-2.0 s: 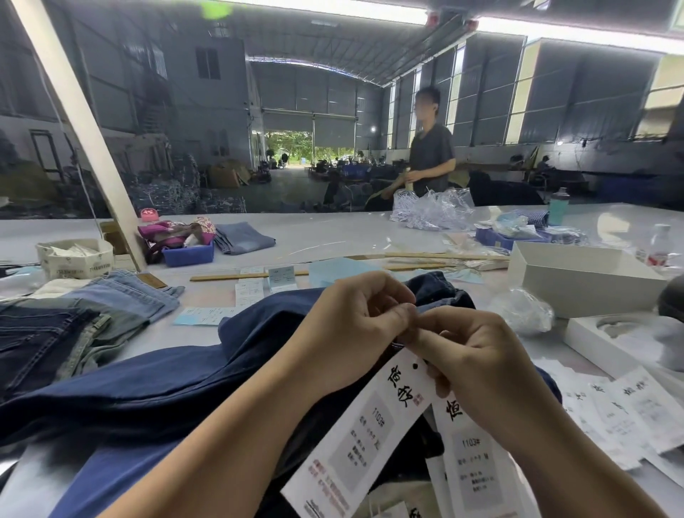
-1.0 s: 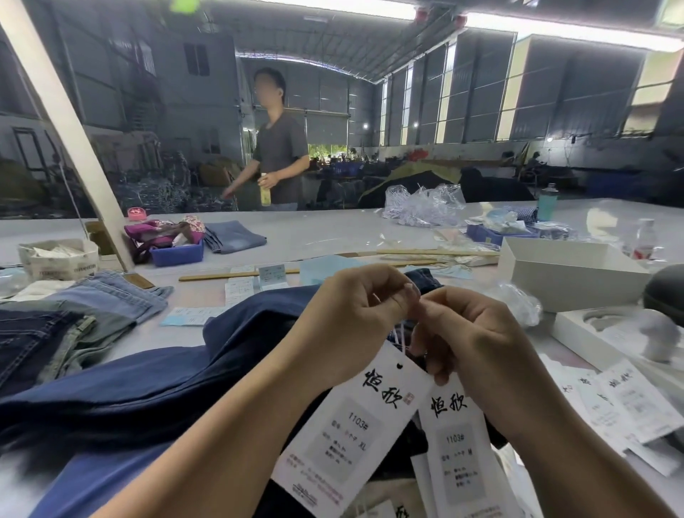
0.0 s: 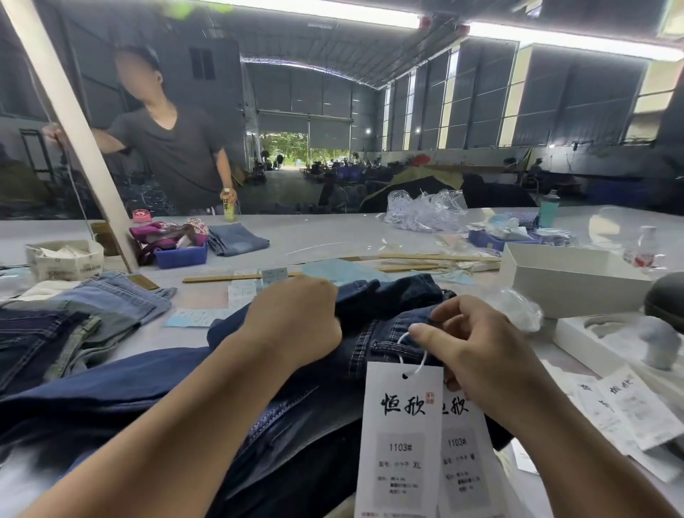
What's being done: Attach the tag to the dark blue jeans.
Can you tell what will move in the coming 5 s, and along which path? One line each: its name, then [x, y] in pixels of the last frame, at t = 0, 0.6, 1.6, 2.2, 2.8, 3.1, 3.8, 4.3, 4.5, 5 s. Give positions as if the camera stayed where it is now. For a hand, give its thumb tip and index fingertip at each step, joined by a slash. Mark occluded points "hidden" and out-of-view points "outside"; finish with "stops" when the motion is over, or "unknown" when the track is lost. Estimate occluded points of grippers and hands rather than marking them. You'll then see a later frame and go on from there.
dark navy jeans: [203, 363] [260, 284] [213, 371] [266, 342] [220, 368] [194, 411] [244, 379] [210, 353] [228, 354] [214, 364]
white hang tag, size XL: [401, 449] [450, 451] [450, 451] [450, 451] [450, 451] [450, 451] [450, 451] [450, 451] [450, 451] [410, 422]
left hand: [332, 306]/[328, 299] [233, 254]/[245, 236] [172, 373]/[108, 393] [55, 355]/[1, 343] [216, 349]/[216, 347] [345, 336]/[344, 311] [377, 324]/[350, 333] [416, 394]/[414, 319] [406, 338]/[412, 315] [376, 275]/[381, 284]
right hand: [408, 321]/[427, 323] [376, 312]/[408, 218] [219, 410]/[235, 265] [152, 437]/[136, 396] [213, 393]/[234, 332] [334, 367]/[327, 336] [375, 307]/[365, 317] [407, 318]/[429, 325] [415, 313]/[440, 323] [397, 308]/[405, 297]

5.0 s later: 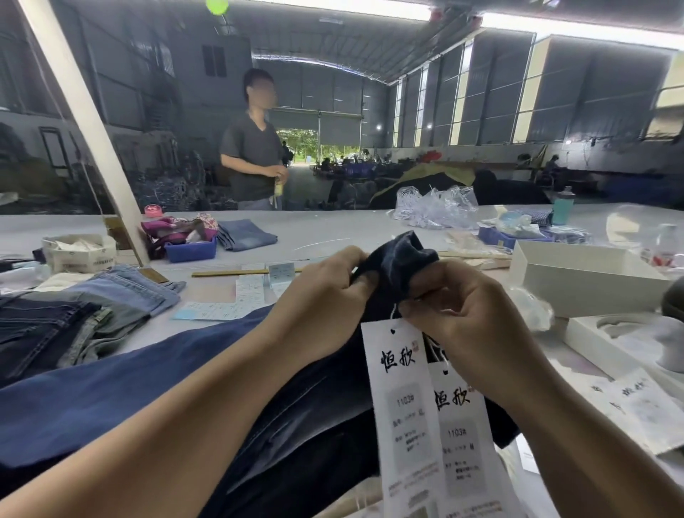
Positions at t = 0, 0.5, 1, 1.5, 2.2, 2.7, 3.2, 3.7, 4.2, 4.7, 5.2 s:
dark navy jeans: [208, 352] [206, 350] [218, 363] [222, 355] [222, 349] [230, 344] [242, 336] stops
white hang tag, size XL: [406, 417] [413, 430] [423, 431] [438, 444] [423, 439] [415, 432] [424, 448] [430, 430] [427, 446] [441, 458] [475, 430]
left hand: [377, 268]/[382, 278] [362, 269]/[375, 275] [347, 291]/[377, 292] [419, 349]/[426, 332] [394, 323]/[396, 316] [445, 311]/[440, 293] [436, 316]/[437, 337] [407, 298]/[407, 313] [418, 284]/[427, 292] [438, 282]/[441, 297] [465, 287]/[457, 287]
right hand: [397, 301]/[406, 291] [396, 310]/[399, 296] [406, 326]/[404, 296] [431, 322]/[430, 305] [404, 338]/[405, 351] [444, 316]/[447, 325] [443, 324]/[453, 314] [448, 319]/[449, 317] [411, 350]/[414, 355] [409, 368]/[419, 359] [480, 339]/[489, 346]

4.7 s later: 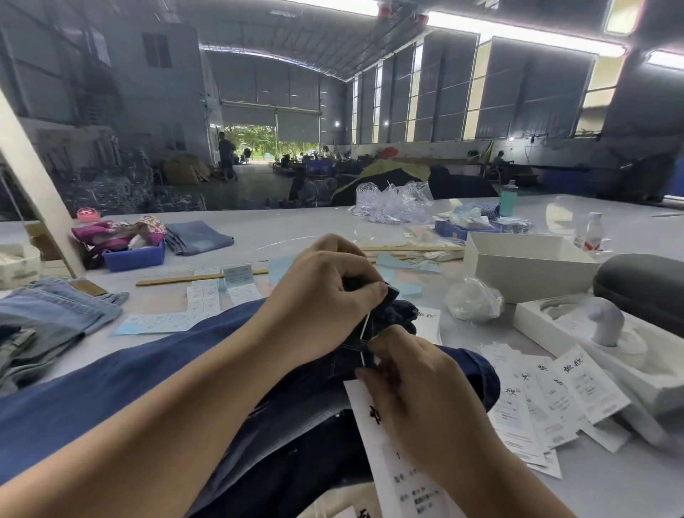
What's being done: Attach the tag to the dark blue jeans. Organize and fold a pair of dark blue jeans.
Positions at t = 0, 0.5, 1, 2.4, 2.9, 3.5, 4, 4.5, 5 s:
dark navy jeans: [187, 347] [187, 347] [187, 347] [187, 347] [187, 347] [341, 352] [253, 375] [243, 369] [233, 336]
white hang tag, size XL: [395, 465] [429, 429] [532, 385] [496, 400] [488, 424] hidden hidden hidden hidden
left hand: [388, 281]/[391, 296] [415, 284]/[408, 285] [507, 306]/[506, 311] [469, 337]/[473, 338] [450, 328]/[450, 328] [408, 219]/[408, 230] [323, 314]/[299, 298] [327, 319]/[340, 254] [282, 231]/[255, 206]
right hand: [364, 371]/[373, 362] [432, 335]/[441, 342] [516, 299]/[529, 306] [520, 318]/[521, 322] [488, 347]/[487, 346] [407, 263]/[406, 310] [375, 306]/[366, 270] [337, 286]/[312, 256] [220, 304]/[260, 237]

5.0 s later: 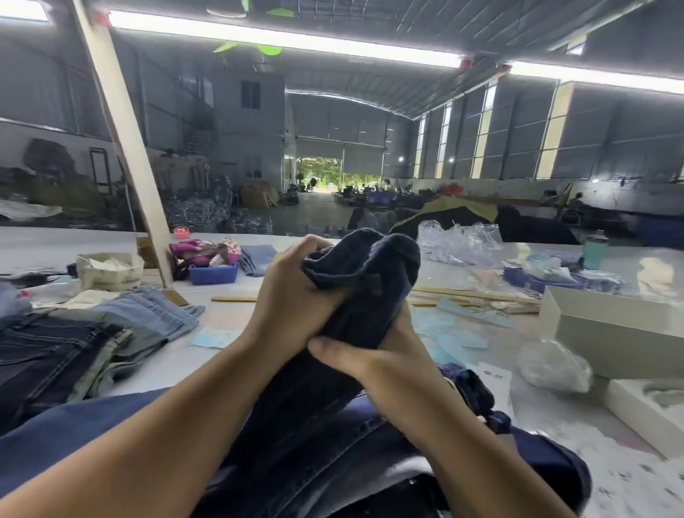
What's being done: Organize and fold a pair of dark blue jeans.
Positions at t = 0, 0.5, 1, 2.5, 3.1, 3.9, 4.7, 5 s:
dark navy jeans: [310, 379] [286, 333] [217, 309] outside outside outside outside [142, 329]
left hand: [369, 284]/[345, 256] [259, 290]/[285, 305] [204, 276]/[219, 285] [2, 293]/outside outside outside [15, 392]/outside [139, 348]/[138, 341]
right hand: [310, 352]/[348, 288] [309, 324]/[297, 288] [233, 271]/[204, 260] [26, 339]/[66, 316] [66, 321]/[103, 299] [66, 338]/[106, 314] [30, 409]/[51, 369] [126, 394]/[145, 377]

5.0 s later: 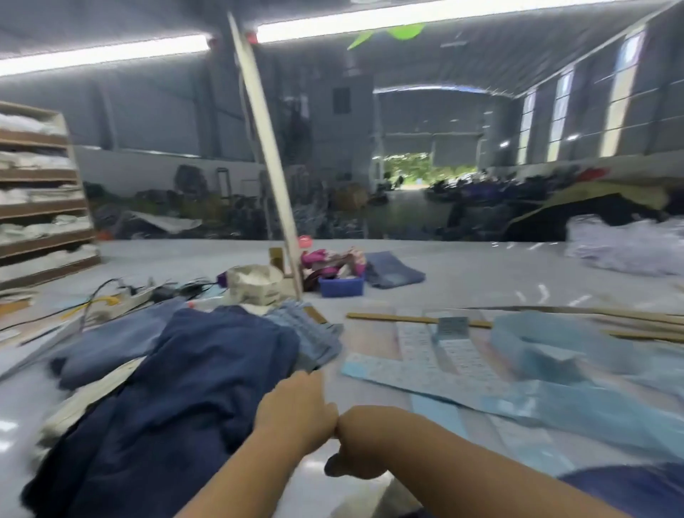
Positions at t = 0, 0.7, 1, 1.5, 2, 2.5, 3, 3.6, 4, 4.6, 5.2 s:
blue jeans with white stitching: [620, 486] outside outside hidden hidden hidden hidden hidden hidden hidden hidden
left hand: [330, 400]/[323, 386] outside outside unknown
right hand: [327, 464]/[334, 434] outside outside unknown

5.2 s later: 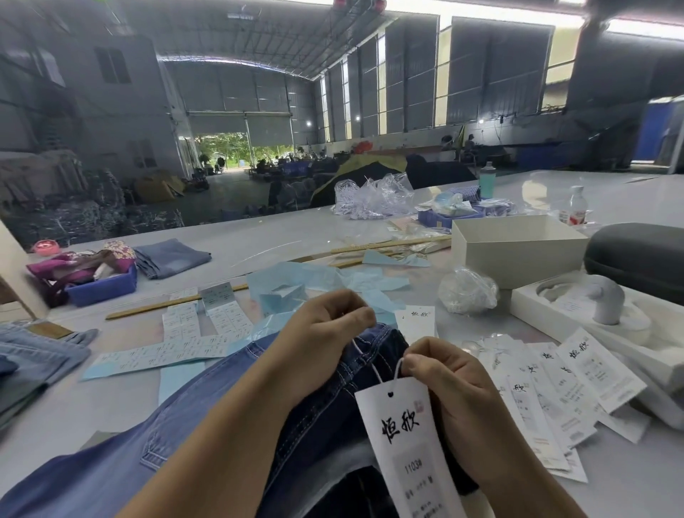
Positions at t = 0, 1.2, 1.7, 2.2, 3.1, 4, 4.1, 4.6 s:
blue jeans with white stitching: [187, 427] [187, 427] [187, 427] [187, 427] [187, 427] [233, 438] [184, 488] [182, 391]
white hang tag, size M: [409, 454] [505, 409] [519, 430] [506, 433] [506, 433] hidden hidden hidden
left hand: [369, 311]/[374, 328] [504, 326]/[495, 329] [479, 363]/[476, 365] [467, 330]/[465, 335] [380, 306]/[367, 311] [295, 314]/[292, 297] [324, 332]/[326, 291] [159, 259]/[208, 285]
right hand: [399, 361]/[408, 383] [554, 307]/[553, 324] [532, 314]/[524, 320] [525, 317]/[521, 325] [409, 319]/[434, 357] [290, 289]/[304, 293] [253, 284]/[292, 271] [206, 313]/[159, 283]

